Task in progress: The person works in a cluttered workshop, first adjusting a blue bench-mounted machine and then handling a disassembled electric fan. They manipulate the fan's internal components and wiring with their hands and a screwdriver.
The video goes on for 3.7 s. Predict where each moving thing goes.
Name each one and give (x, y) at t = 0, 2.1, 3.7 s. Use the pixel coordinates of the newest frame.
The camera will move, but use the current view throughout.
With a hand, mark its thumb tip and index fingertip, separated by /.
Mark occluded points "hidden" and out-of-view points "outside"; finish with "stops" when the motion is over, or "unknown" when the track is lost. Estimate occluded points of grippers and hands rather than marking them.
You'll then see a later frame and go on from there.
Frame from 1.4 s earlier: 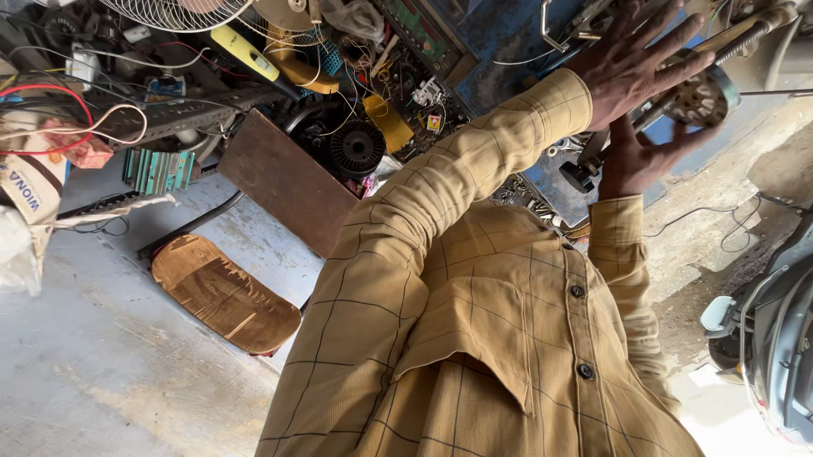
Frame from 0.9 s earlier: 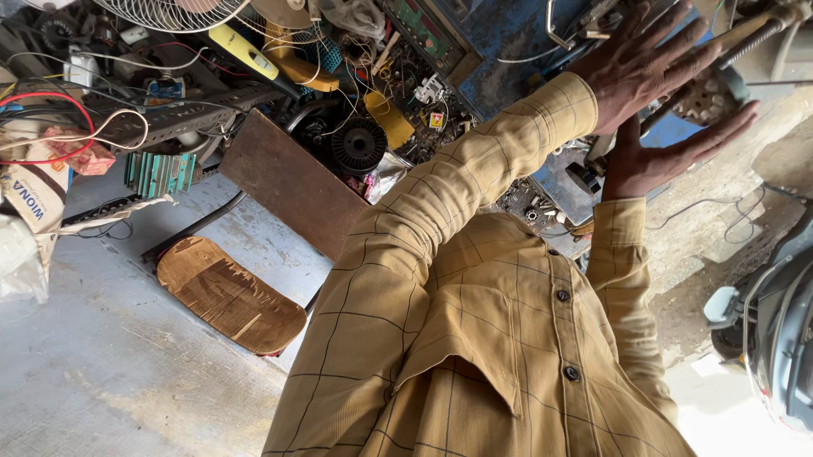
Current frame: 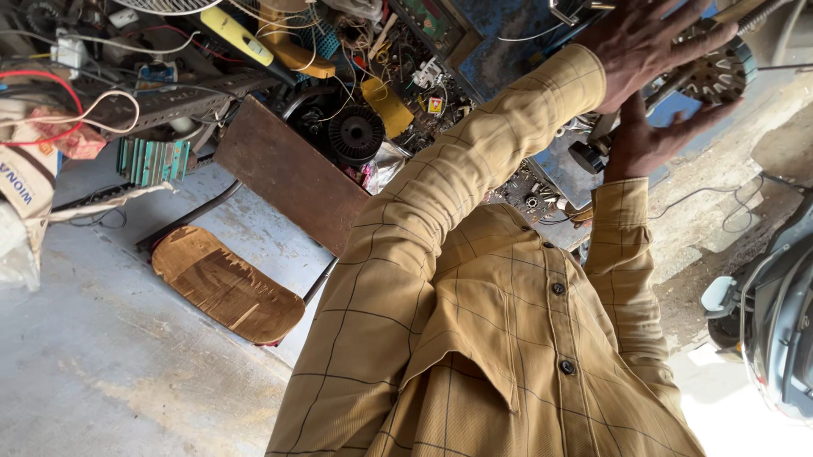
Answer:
right hand: (635, 76)/(778, 78) (648, 125)/(721, 130) (375, 249)/(408, 244)

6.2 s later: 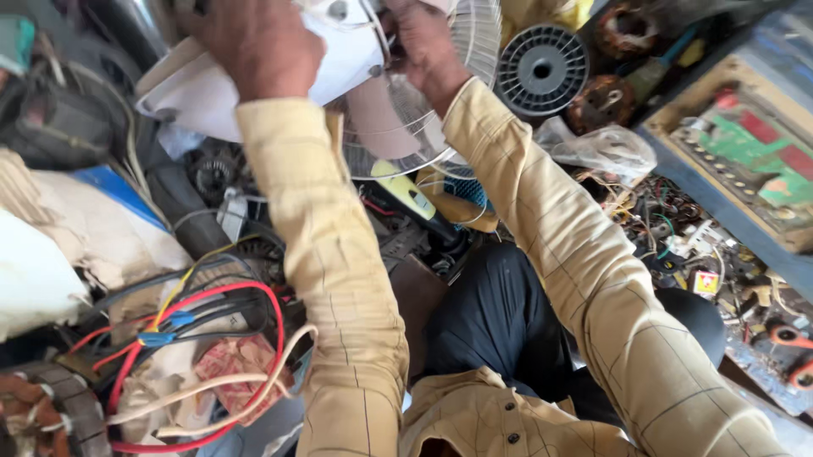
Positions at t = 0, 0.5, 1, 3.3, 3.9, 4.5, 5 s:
white fan base with stand and wires: (273, 63) (334, 21) (361, 344) (512, 403) (507, 387) (461, 306) (452, 293)
fan head with wire grille and pink blades: (406, 95) hidden hidden hidden (637, 426) stops

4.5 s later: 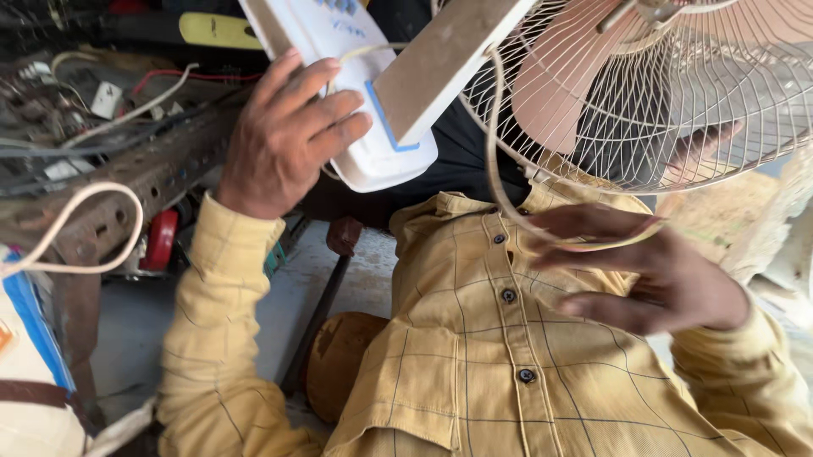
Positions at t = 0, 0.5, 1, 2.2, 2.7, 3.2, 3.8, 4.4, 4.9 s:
white fan base with stand and wires: (362, 95) (350, 79) (352, 78) (357, 81) (339, 80) (334, 74) (351, 89) (339, 65) (328, 68)
left hand: (350, 125)/(363, 120) (348, 178)/(350, 111) (297, 170)/(287, 160) (406, 294)/(412, 267) unknown
right hand: (566, 316)/(545, 275) (374, 205)/(363, 189) (371, 210)/(360, 188) (408, 174)/(399, 149) (388, 147)/(388, 134) (398, 173)/(389, 145) (382, 196)/(371, 170) (404, 233)/(373, 188) (747, 31)/outside

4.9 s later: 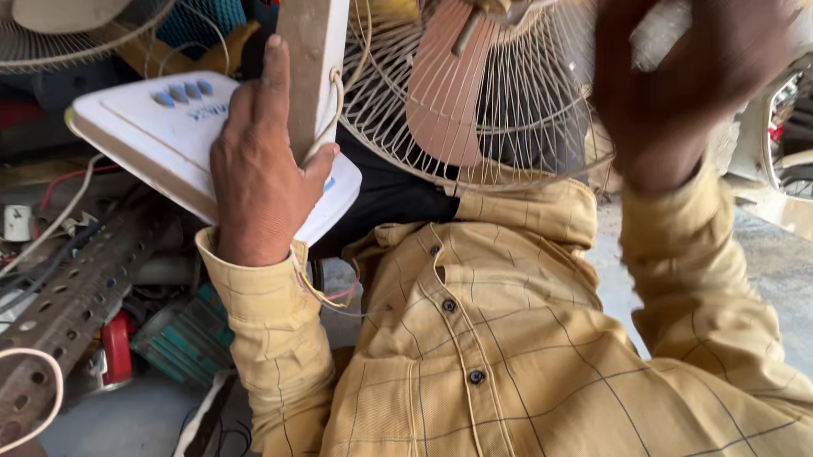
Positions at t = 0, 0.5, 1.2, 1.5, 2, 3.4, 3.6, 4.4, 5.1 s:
white fan base with stand and wires: (216, 140) (207, 118) (209, 122) (231, 124) (261, 125) (255, 152) (148, 179) (203, 60) outside
fan head with wire grille and pink blades: (508, 63) outside (501, 57) stops
left hand: (330, 151)/(270, 41) (337, 168)/(321, 45) (372, 167)/(333, 51) unknown
right hand: outside outside (555, 70)/outside (424, 238)/(412, 206) (411, 223)/(406, 151) (484, 49)/outside outside unknown

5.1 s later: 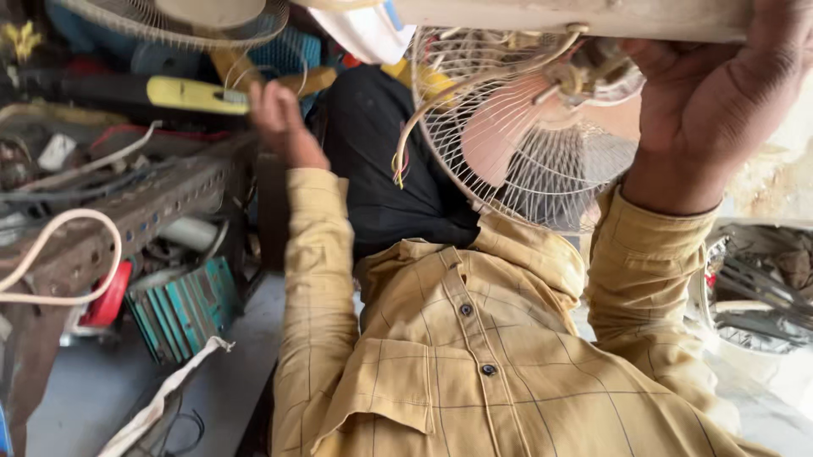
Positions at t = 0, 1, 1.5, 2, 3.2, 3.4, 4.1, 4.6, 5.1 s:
white fan base with stand and wires: (375, 23) (438, 24) (382, 26) (347, 10) (414, 34) (379, 53) (365, 126) (323, 144) (300, 126)
fan head with wire grille and pink blades: (559, 108) (559, 108) (567, 71) (604, 71) (615, 79) stops
left hand: (288, 97)/(274, 85) (366, 73)/(369, 60) (312, 61)/(312, 28) (289, 32)/(286, 9) (364, 39)/(339, 29) (336, 59)/(312, 53) (389, 287)/(287, 18) (239, 139)/(260, 8) outside/(254, 25)
right hand: (779, 8)/outside outside (572, 63)/outside (599, 82)/outside (598, 144)/(603, 104) (558, 123)/(549, 114) (546, 75)/(500, 75) (532, 89)/(482, 94) (549, 121)/(513, 109)

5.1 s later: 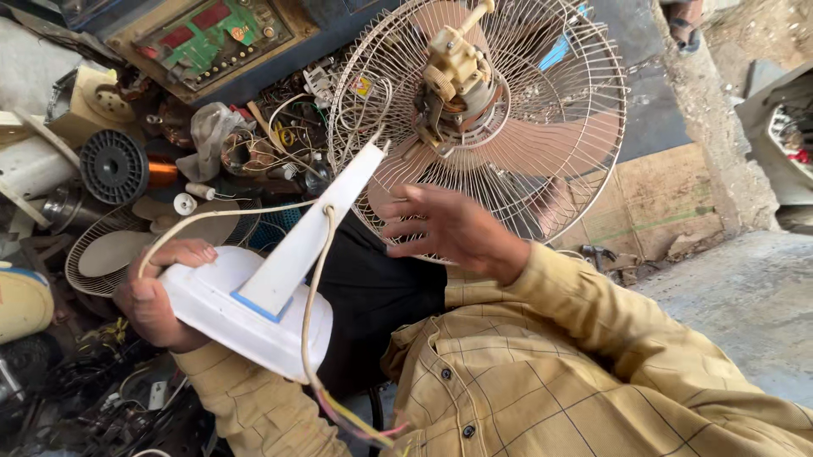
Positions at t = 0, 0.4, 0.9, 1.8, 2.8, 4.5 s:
white fan base with stand and wires: (254, 305) (256, 289) (251, 285) (342, 285) (496, 167) hidden
fan head with wire grille and pink blades: (473, 114) (473, 114) (468, 120) (419, 129) stops
left hand: (139, 289)/(197, 264) (149, 265)/(198, 242) (143, 264)/(194, 240) (453, 376)/(382, 314) (731, 120)/(618, 118) (406, 248)/(364, 221)
right hand: (419, 189)/(395, 195) (448, 107)/(449, 97) (429, 98)/(450, 92) (451, 147)/(426, 147) (649, 96)/(625, 75) unknown

